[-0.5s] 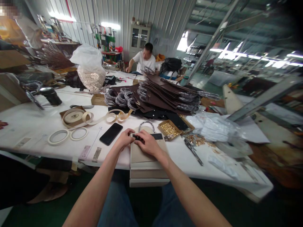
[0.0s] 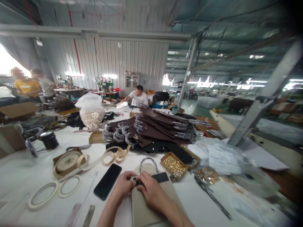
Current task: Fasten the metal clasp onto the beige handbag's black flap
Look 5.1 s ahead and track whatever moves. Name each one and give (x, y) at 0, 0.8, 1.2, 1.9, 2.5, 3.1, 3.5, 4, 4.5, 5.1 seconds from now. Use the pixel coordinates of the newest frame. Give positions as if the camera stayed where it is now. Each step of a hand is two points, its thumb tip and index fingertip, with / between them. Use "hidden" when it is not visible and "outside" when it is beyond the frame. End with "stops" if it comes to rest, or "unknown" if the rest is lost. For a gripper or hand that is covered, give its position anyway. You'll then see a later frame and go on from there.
beige handbag with black flap: (154, 205) (155, 212) (152, 211) (152, 212) (151, 210) stops
right hand: (141, 187)/(137, 184) (139, 186)/(136, 185) (141, 181)/(137, 181) (138, 184)/(134, 182) (137, 188)/(135, 184) (138, 187)/(135, 188) (138, 188)/(134, 190) stops

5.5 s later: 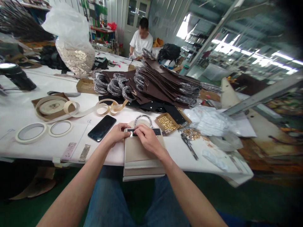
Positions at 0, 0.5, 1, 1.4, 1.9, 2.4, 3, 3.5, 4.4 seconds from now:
beige handbag with black flap: (143, 152) (143, 150) (143, 150) (137, 150) (132, 149) (134, 150) stops
small metal clasp plate: (131, 134) (131, 134) (130, 134) (128, 132) (125, 131) (127, 133) stops
metal pliers: (189, 146) (193, 143) (150, 132) (130, 128) (124, 128) (127, 129) (133, 123) (127, 127) (128, 122)
left hand: (132, 134)/(131, 129) (132, 133)/(131, 129) (129, 134)/(130, 129) (129, 134)/(130, 130) (124, 135)/(129, 132) stops
right hand: (135, 130)/(134, 135) (183, 141)/(191, 141) (160, 110)/(159, 127) (132, 113)/(135, 127) (122, 116)/(128, 129) (129, 114)/(135, 129) (131, 109)/(137, 123) (122, 116)/(128, 129) (121, 108)/(128, 121)

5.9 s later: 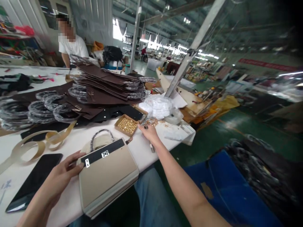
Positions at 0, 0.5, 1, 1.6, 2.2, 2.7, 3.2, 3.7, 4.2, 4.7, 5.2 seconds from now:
beige handbag with black flap: (107, 175) (111, 172) (114, 174) (111, 173) stops
small metal clasp plate: hidden hidden hidden (151, 131) (122, 143) (119, 144) stops
metal pliers: (151, 143) (145, 139) stops
left hand: (86, 162)/(85, 154) (88, 162)/(88, 153) (122, 144)/(119, 138) (118, 147)/(118, 142) (116, 147)/(116, 143) stops
right hand: (137, 125)/(143, 129) (122, 159)/(118, 154) (134, 147)/(133, 143) (155, 133)/(152, 132) (123, 148)/(118, 145) (119, 149)/(117, 147) (119, 149)/(117, 148) (119, 146)/(117, 142) (119, 146)/(117, 143) (118, 149)/(115, 147) (119, 150)/(117, 148)

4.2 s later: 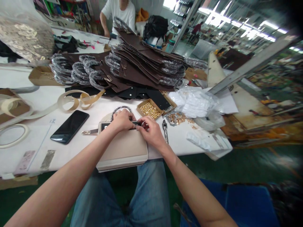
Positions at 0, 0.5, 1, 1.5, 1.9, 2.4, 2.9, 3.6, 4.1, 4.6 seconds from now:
beige handbag with black flap: (123, 146) (122, 145) (122, 145) (122, 145) (122, 144) (122, 143) (121, 144) (121, 145) (123, 145) (124, 139)
right hand: (138, 126)/(137, 123) (137, 129)/(135, 126) (137, 130)/(136, 128) (138, 131)/(134, 129) (138, 130)/(134, 127) (138, 129)/(134, 126) (137, 128)/(135, 125) (137, 129)/(134, 128) (140, 126)/(136, 128) (140, 129)/(136, 126)

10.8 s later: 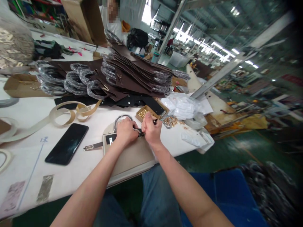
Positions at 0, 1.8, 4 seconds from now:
metal pliers: (149, 127) (151, 121) hidden
right hand: (149, 112)/(148, 127) (146, 98)/(148, 112) unknown

